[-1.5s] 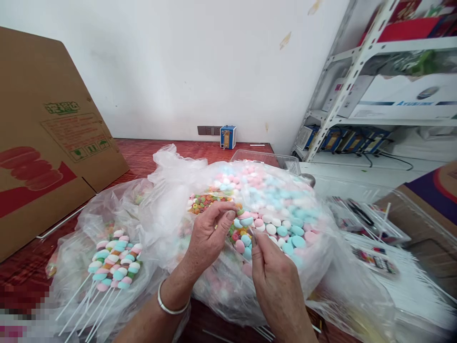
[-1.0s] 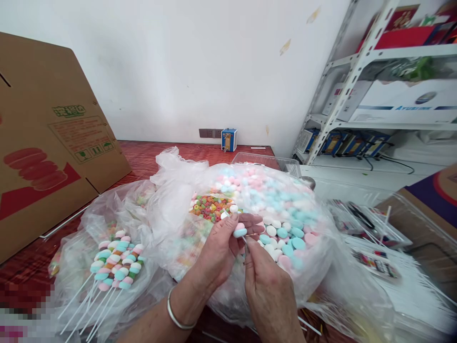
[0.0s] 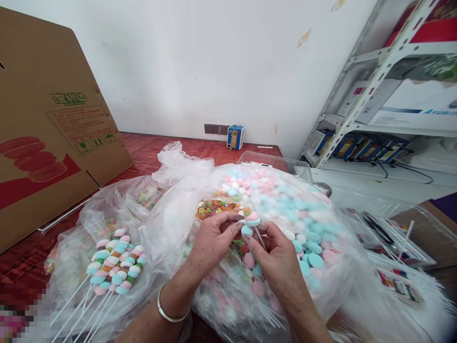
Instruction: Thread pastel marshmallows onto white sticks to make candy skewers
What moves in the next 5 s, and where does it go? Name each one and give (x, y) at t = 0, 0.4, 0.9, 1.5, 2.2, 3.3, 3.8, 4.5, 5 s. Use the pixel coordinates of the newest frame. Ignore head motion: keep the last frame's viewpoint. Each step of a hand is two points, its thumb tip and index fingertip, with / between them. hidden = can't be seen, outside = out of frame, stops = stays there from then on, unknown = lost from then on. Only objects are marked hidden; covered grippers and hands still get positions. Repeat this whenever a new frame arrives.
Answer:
marshmallow skewer on white stick: (253, 221) (251, 221) (258, 223) (253, 254) (251, 252) (244, 238) (243, 240) (254, 239) (249, 241)
left hand: (243, 223)/(246, 220) (255, 235)/(250, 226) (255, 235)/(251, 227) (243, 223)/(240, 216) (245, 233)/(246, 225) (227, 215)/(225, 216) (230, 217)/(226, 218) (229, 221)/(234, 227) (235, 215)/(235, 218)
right hand: (246, 235)/(249, 233) (247, 237)/(251, 233) (255, 233)/(253, 237) (258, 270)/(262, 295) (255, 262)/(253, 281) (255, 251)/(252, 264) (256, 253)/(252, 267) (263, 253)/(260, 271) (256, 259)/(257, 275)

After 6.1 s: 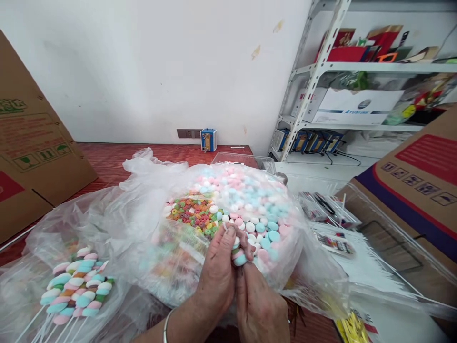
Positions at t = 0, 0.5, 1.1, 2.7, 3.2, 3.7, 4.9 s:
marshmallow skewer on white stick: (238, 253) (248, 229) (219, 205) hidden hidden (228, 237) (222, 235)
left hand: (236, 225)/(240, 239) (218, 210)/(226, 208) (207, 214)/(209, 212) (216, 218)/(212, 207) (218, 212)/(213, 208) (221, 215)/(215, 209) (213, 209)/(223, 216)
right hand: (242, 271)/(234, 270) (251, 247)/(249, 260) (225, 216)/(226, 220) unknown

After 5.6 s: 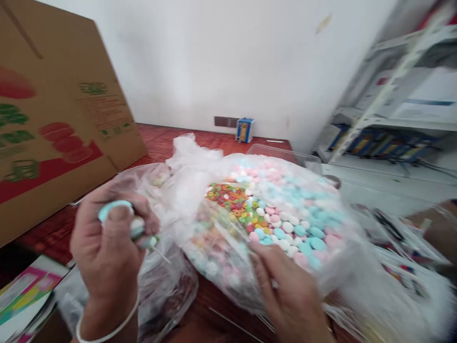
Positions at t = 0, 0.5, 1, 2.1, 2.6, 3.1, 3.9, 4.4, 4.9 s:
marshmallow skewer on white stick: (133, 227) (132, 220) (123, 229) stops
marshmallow skewer on white stick: hidden hidden hidden (324, 299) (267, 240) (296, 218) (263, 230) (268, 232) (264, 223)
left hand: (129, 199)/(130, 181) (141, 216)/(137, 213) (182, 227)/(186, 215) (257, 223)/(256, 218) (247, 209)/(246, 203) (270, 230)/(273, 222) (263, 218)/(260, 211) (269, 231)/(272, 220) (261, 236)/(265, 212)
right hand: (255, 265)/(245, 251) (264, 273)/(265, 267) (261, 250)/(260, 260) (301, 269)/(286, 251) (270, 240)/(264, 234) (271, 232)/(268, 227) (284, 265)/(269, 236) (281, 262)/(273, 237) (277, 244)/(267, 239)

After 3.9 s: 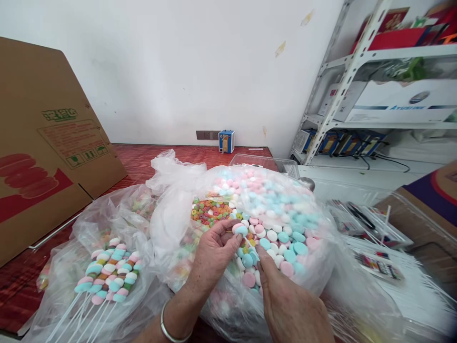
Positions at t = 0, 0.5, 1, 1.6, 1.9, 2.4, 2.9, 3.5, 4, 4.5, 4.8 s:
marshmallow skewer on white stick: (248, 243) (252, 244) (247, 236) (235, 240) (233, 237) (236, 229) (240, 245) (233, 239) (252, 251) (267, 219) (268, 217)
left hand: (244, 232)/(242, 224) (252, 244)/(254, 231) (245, 251)/(246, 224) (221, 227)/(222, 226) (222, 227)/(222, 227) (223, 226)/(228, 217) (227, 236)/(228, 234) (228, 221)/(226, 209) (252, 239)/(261, 239) (258, 230)/(267, 227) (259, 232)/(265, 230)
right hand: (271, 277)/(255, 248) (268, 274)/(259, 248) (262, 256)/(253, 252) (254, 259)/(251, 260) (250, 257)/(243, 260) (248, 243)/(243, 250) (256, 271)/(252, 268) (246, 260)/(237, 240) (254, 261)/(245, 270) (274, 228)/(270, 228) (274, 227)/(270, 226)

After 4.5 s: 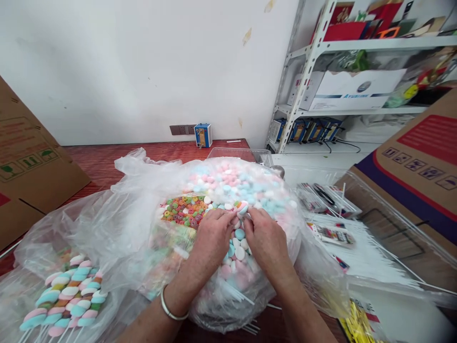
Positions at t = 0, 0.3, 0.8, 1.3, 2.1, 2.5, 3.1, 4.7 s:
marshmallow skewer on white stick: (241, 210) (241, 208) (250, 214) (234, 241) (227, 235) (224, 221) (208, 223) (220, 235)
left hand: (232, 222)/(241, 218) (234, 224)/(240, 221) (244, 227)/(244, 218) (226, 218)/(220, 209) (221, 234)/(231, 221) (177, 212)/(186, 205) (188, 212)/(194, 208) (205, 215)/(224, 220)
right hand: (248, 218)/(245, 218) (247, 217)/(245, 216) (244, 222)/(244, 228) (242, 259)/(244, 278) (229, 242)/(227, 256) (234, 239)/(228, 239) (224, 237)/(221, 246) (226, 247)/(225, 257)

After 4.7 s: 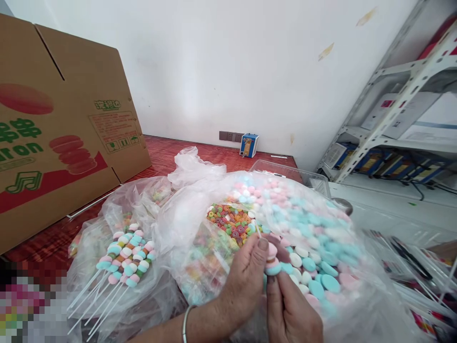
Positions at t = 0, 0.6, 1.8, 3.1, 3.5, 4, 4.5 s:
marshmallow skewer on white stick: (271, 261) (262, 252) (296, 252) (313, 249) (297, 255) (287, 264) (277, 273)
left hand: (262, 234)/(278, 246) (236, 219)/(240, 222) (280, 240)/(281, 247) (299, 275)/(292, 247) (275, 248)/(270, 237) (265, 243)/(262, 227) (268, 249)/(272, 234)
right hand: (275, 277)/(267, 286) (270, 272)/(268, 285) (304, 278)/(303, 289) (287, 260)/(282, 255) (293, 276)/(279, 280) unknown

